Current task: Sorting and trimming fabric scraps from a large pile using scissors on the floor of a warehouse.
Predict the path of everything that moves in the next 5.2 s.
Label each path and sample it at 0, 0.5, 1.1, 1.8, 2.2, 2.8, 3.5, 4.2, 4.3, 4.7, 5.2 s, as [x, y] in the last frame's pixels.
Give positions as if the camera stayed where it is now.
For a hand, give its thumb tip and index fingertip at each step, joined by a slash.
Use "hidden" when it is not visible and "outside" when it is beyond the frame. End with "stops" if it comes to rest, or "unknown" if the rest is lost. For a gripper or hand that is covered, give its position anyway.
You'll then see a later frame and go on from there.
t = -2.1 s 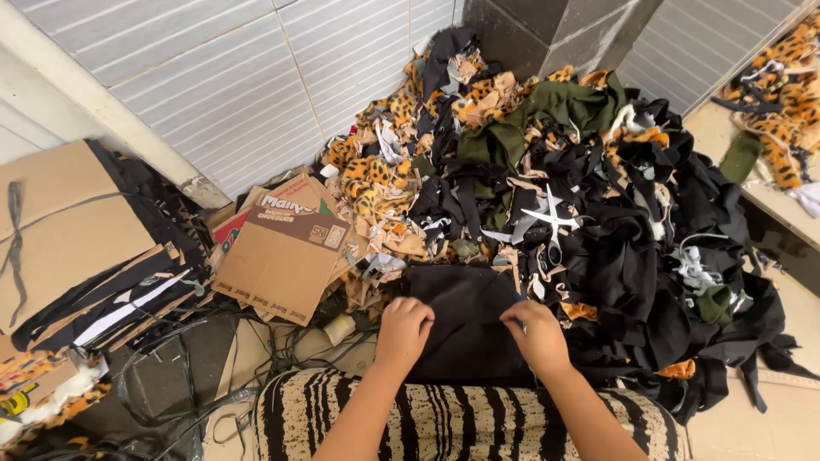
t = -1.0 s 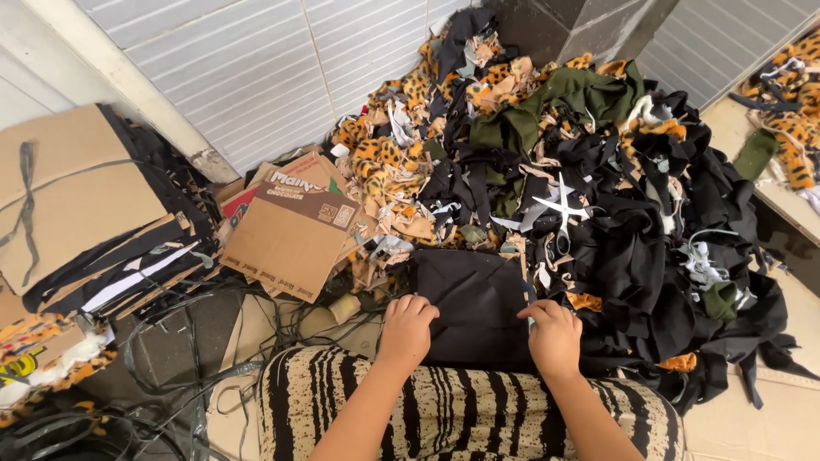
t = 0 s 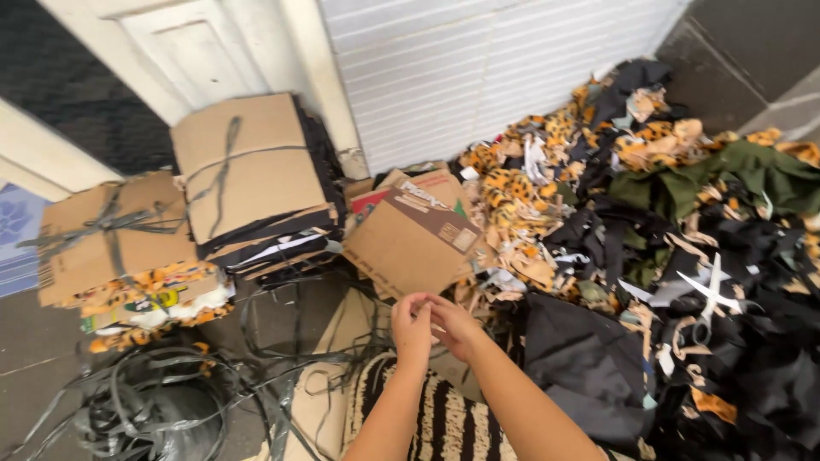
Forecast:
brown chocolate-box cardboard square: [410, 239] [510, 276] [580, 369] [577, 368] [574, 362] [580, 364] stops
black-handled scissors: [710, 300] [710, 300] [710, 300] [710, 300] [710, 300] [710, 300] [712, 294] outside [774, 290] [762, 307] [762, 307]
rounded triangular black fabric piece: [775, 365] [775, 365] [775, 365] [775, 365] [775, 365] [775, 365] [775, 365] [779, 373] [779, 375] [781, 379] [804, 458]
left hand: [430, 308]/[429, 300] [396, 285]/[416, 276] [518, 380]/[515, 357] [528, 392]/[567, 352] [526, 390]/[563, 348] [545, 389]/[565, 352] [635, 336]/[642, 305] [681, 378]/[680, 353] [674, 382]/[677, 356] [674, 409]/[673, 391] outside/[741, 459]
right hand: [426, 303]/[424, 294] [569, 340]/[581, 304] [649, 443]/[648, 413] [592, 421]/[582, 350] [584, 415]/[583, 349] [592, 416]/[591, 360] [683, 311]/[709, 293] [768, 310]/outside [758, 330]/[795, 301] outside outside

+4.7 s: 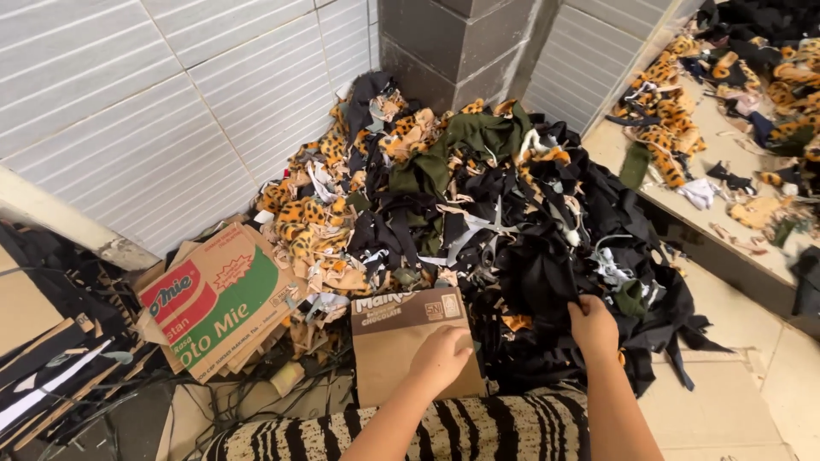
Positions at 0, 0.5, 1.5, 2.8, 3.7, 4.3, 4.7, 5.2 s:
black-handled scissors: [496, 229] [496, 229] [521, 252] [573, 306] [637, 343] [582, 357] [570, 348] [566, 353]
rounded triangular black fabric piece: [547, 282] [563, 337] [525, 357] [544, 332] [542, 316] [519, 339] [523, 347] [524, 362]
left hand: [469, 349]/[470, 333] [529, 369]/[529, 360] [514, 321]/[517, 323] [563, 308]/[556, 296] [533, 271]/[520, 264] [536, 315]/[532, 286] [552, 322]/[549, 292] [557, 350]/[555, 339]
right hand: [573, 304]/[577, 304] [613, 317]/[609, 319] [537, 267]/[535, 256] [568, 335]/[571, 308] [636, 350]/[617, 337] [604, 378]/[562, 361] [596, 370]/[550, 355] [597, 379]/[551, 369]

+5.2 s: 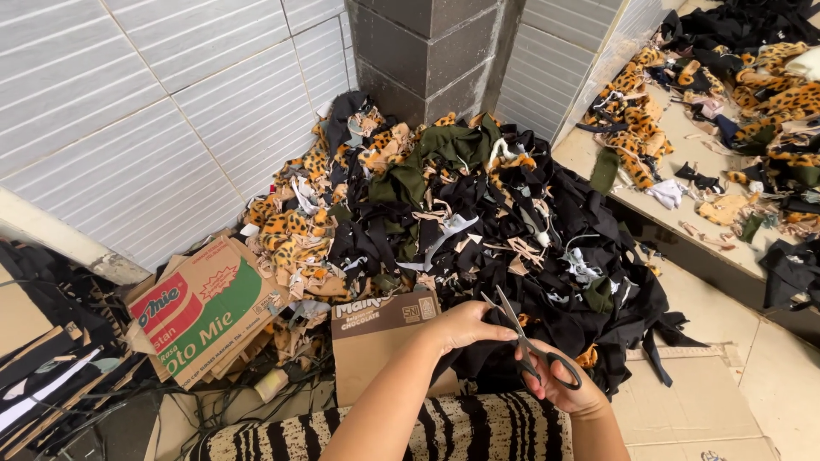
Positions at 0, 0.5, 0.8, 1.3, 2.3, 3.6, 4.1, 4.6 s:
black-handled scissors: [523, 338] [534, 335] [532, 333] [535, 330] [532, 329] [499, 323] [485, 345] [488, 345]
rounded triangular black fabric piece: [489, 351] [493, 360] [491, 361] [502, 361] [475, 302] [429, 315] [423, 336] [429, 323]
left hand: [516, 336]/[517, 327] [530, 347]/[533, 339] [530, 349]/[534, 344] [544, 353]/[545, 338] [449, 261]/[443, 249] [424, 269]/[428, 304] [431, 283]/[431, 287] [428, 286]/[434, 292]
right hand: [555, 362]/[517, 357] [575, 355]/[516, 328] [574, 351]/[513, 333] [574, 355]/[526, 336] [516, 292]/[509, 297] [495, 344]/[487, 330] [499, 373]/[480, 364] [504, 376]/[501, 371]

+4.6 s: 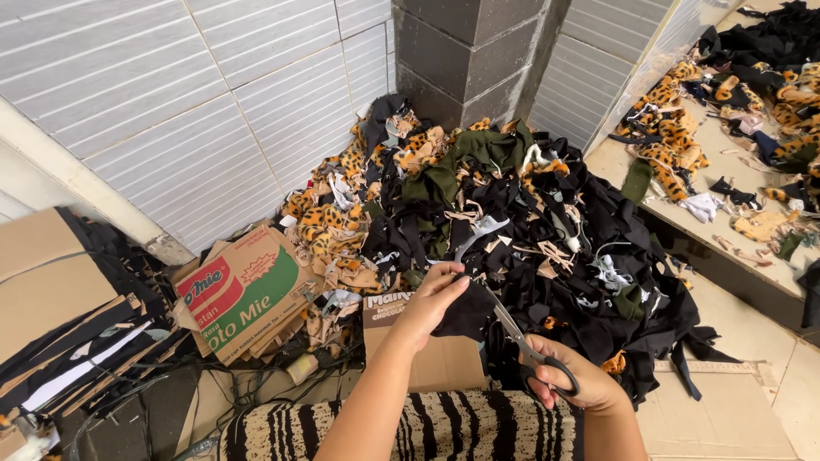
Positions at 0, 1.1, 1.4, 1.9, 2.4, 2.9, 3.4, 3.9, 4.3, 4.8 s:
black-handled scissors: [520, 339] [503, 337] [505, 342] [506, 343] [509, 331] [514, 332] [544, 296] [579, 245] [545, 303] [539, 303]
rounded triangular black fabric piece: [466, 312] [474, 338] [474, 345] [476, 350] [481, 345] [485, 353] [490, 330] [461, 309] [454, 316] [433, 318]
left hand: [467, 277]/[471, 284] [497, 333]/[495, 326] [500, 338]/[494, 330] [501, 345]/[503, 332] [495, 317]/[496, 325] [507, 338]/[501, 346] [503, 309]/[506, 315] [454, 261]/[436, 274] [440, 279]/[430, 283] [400, 286]/[399, 289]
right hand: [537, 368]/[532, 366] [523, 366]/[496, 358] [525, 363]/[483, 338] [522, 364]/[480, 332] [524, 356]/[500, 349] [540, 344]/[483, 339] [518, 319]/[535, 312] [545, 267]/[580, 256] [553, 322]/[559, 318] [469, 317]/[467, 314]

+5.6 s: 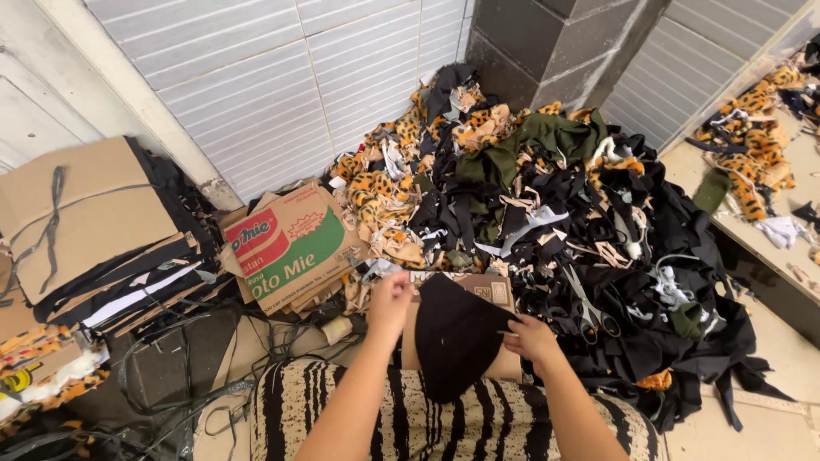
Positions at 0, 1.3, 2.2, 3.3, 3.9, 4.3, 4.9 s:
rounded triangular black fabric piece: [454, 333] [438, 315] [443, 314] [451, 303] stops
clump of black and white scraps: hidden hidden hidden hidden hidden [544, 206] [521, 158]
left hand: [416, 285]/[410, 277] [413, 326]/[401, 330] [441, 369]/[430, 366] [493, 315]/[492, 318] [485, 281]/[487, 284] [481, 284]/[483, 288] [489, 273]/[491, 275]
right hand: [507, 320]/[514, 316] [488, 307]/[492, 299] [508, 315]/[512, 304] [509, 262]/[508, 248] [543, 197]/[550, 174] [532, 252]/[541, 229] [532, 204]/[544, 187]

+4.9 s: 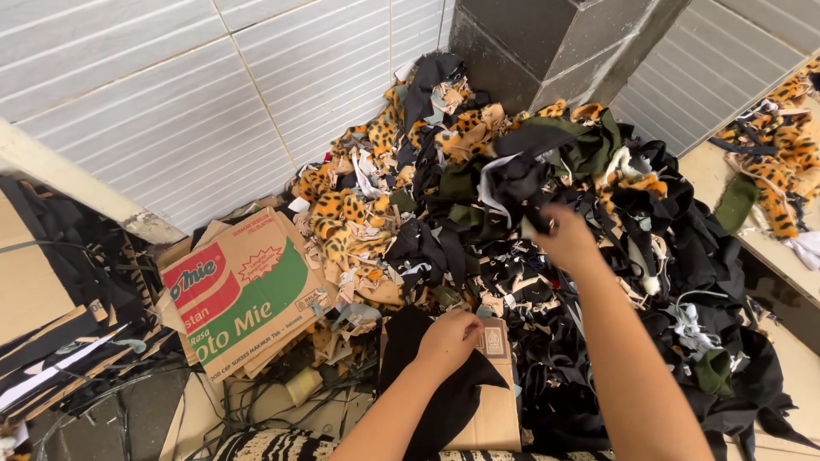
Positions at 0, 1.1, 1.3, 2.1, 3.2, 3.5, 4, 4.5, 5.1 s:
long black fabric scrap: [427, 250] [427, 250] [427, 250] [571, 187] [458, 182] [458, 214] [551, 255] [497, 284] [492, 302]
left hand: [479, 329]/[480, 328] [471, 332]/[474, 329] [459, 308]/[460, 307] [437, 295]/[442, 296] [466, 154]/[462, 151] [466, 185]/[467, 184] [493, 321]/[492, 311] [463, 281]/[454, 282] [465, 313]/[464, 302]
right hand: [529, 238]/[542, 214] [526, 271]/[532, 242] [452, 271]/[447, 244] [615, 189]/[609, 167] [448, 226]/[463, 200] [476, 210]/[463, 208] [573, 241]/[575, 228] [594, 325]/[589, 317] [611, 389]/[612, 357]

